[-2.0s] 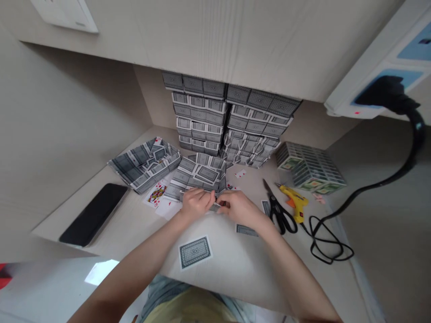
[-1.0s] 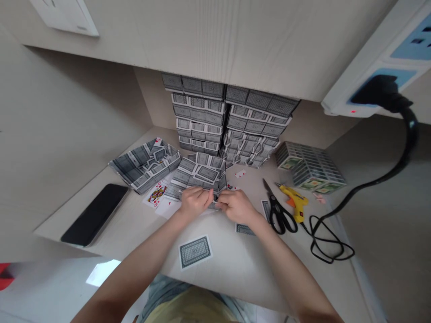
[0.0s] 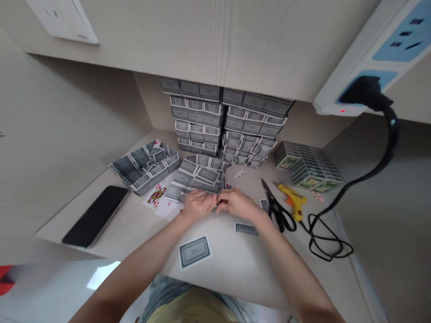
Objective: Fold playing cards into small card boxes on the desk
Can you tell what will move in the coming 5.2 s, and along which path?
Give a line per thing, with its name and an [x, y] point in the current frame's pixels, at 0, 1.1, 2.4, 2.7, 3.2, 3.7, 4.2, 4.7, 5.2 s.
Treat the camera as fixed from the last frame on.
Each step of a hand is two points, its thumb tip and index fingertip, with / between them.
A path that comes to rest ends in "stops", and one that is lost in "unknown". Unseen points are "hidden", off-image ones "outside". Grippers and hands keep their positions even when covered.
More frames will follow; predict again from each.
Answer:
woven playing-card box: [198, 179] [198, 183] [221, 193] [222, 193] [221, 196] [223, 206] [212, 207] stops
red diamond playing card: hidden hidden hidden hidden hidden [263, 185] [245, 192] stops
left hand: [214, 197]/[209, 206] [211, 193]/[207, 204] [202, 205]/[206, 199] [189, 210]/[192, 203] [206, 178]/[214, 160] [203, 184]/[205, 182] [201, 189]/[208, 177] [224, 183]/[225, 182] [225, 184]/[225, 181]
right hand: [221, 206]/[218, 210] [218, 206]/[215, 203] [204, 203]/[206, 190] [211, 206]/[206, 197] [232, 210]/[220, 207] [270, 194]/[271, 193] [257, 198]/[252, 195] [251, 199]/[246, 193] [255, 199]/[248, 192]

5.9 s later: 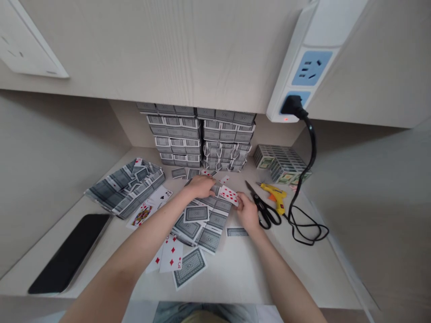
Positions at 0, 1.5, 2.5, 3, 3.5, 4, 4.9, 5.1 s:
woven playing-card box: [202, 216] [203, 217] [202, 217] [201, 218] [202, 218] [208, 212] [214, 218] [214, 218]
red diamond playing card: [228, 195] [218, 193] [216, 192] [218, 189] [219, 189] [214, 184] stops
left hand: [215, 196]/[213, 188] [214, 191]/[214, 188] [214, 190]/[216, 189] [221, 193]/[215, 190] [216, 192]/[215, 191] [213, 185]/[212, 182] stops
right hand: [239, 201]/[233, 197] [220, 204]/[218, 203] [220, 192]/[219, 195] [222, 195]/[218, 192] [219, 194]/[219, 194] [230, 188]/[233, 186] [223, 191]/[220, 185] [225, 191]/[221, 184]

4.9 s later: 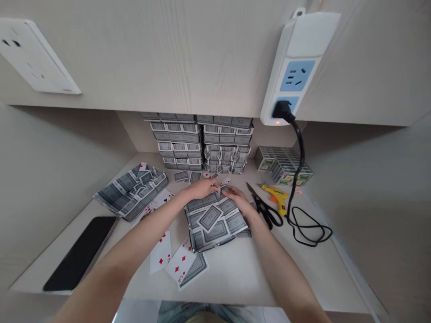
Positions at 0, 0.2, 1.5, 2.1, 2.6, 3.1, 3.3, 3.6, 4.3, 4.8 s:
woven playing-card box: [215, 220] [216, 220] [217, 220] [218, 225] [217, 224] [216, 230] stops

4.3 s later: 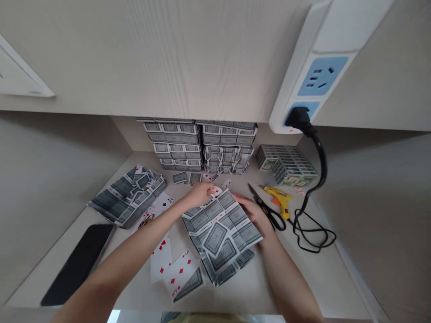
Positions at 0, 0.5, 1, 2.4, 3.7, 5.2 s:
woven playing-card box: [220, 235] [218, 238] [219, 238] [219, 239] [218, 243] [218, 247]
red diamond playing card: [215, 191] [215, 193] [214, 195] hidden [218, 203] [215, 206]
left hand: [213, 191]/[215, 194] [218, 195]/[215, 197] [213, 192]/[219, 197] [216, 199]/[218, 202] [209, 204]/[222, 194] [213, 206]/[229, 196]

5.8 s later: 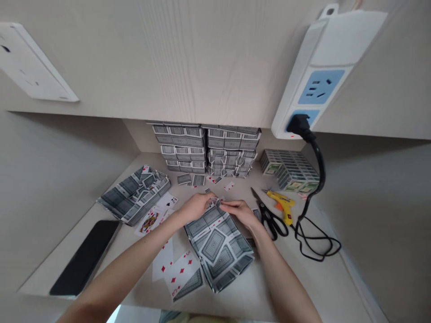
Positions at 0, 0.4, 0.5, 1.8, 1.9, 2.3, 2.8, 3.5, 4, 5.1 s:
woven playing-card box: [218, 244] [219, 245] [219, 246] [218, 235] [219, 235] [218, 236] [219, 237] [222, 242] [225, 244] [224, 247]
left hand: [211, 203]/[216, 202] [211, 206]/[216, 205] [210, 207]/[216, 205] [202, 204]/[209, 201] [204, 204]/[209, 201] [206, 205]/[210, 201] [198, 207]/[204, 205] [201, 211]/[207, 208] [202, 213]/[207, 211] [202, 214]/[207, 213]
right hand: [222, 208]/[219, 203] [221, 210]/[218, 204] [222, 209]/[219, 203] [227, 214]/[218, 208] [226, 215]/[217, 207] [215, 208]/[213, 205] [217, 210]/[209, 205] [218, 211]/[210, 206] [212, 207]/[213, 209] [214, 212]/[214, 211]

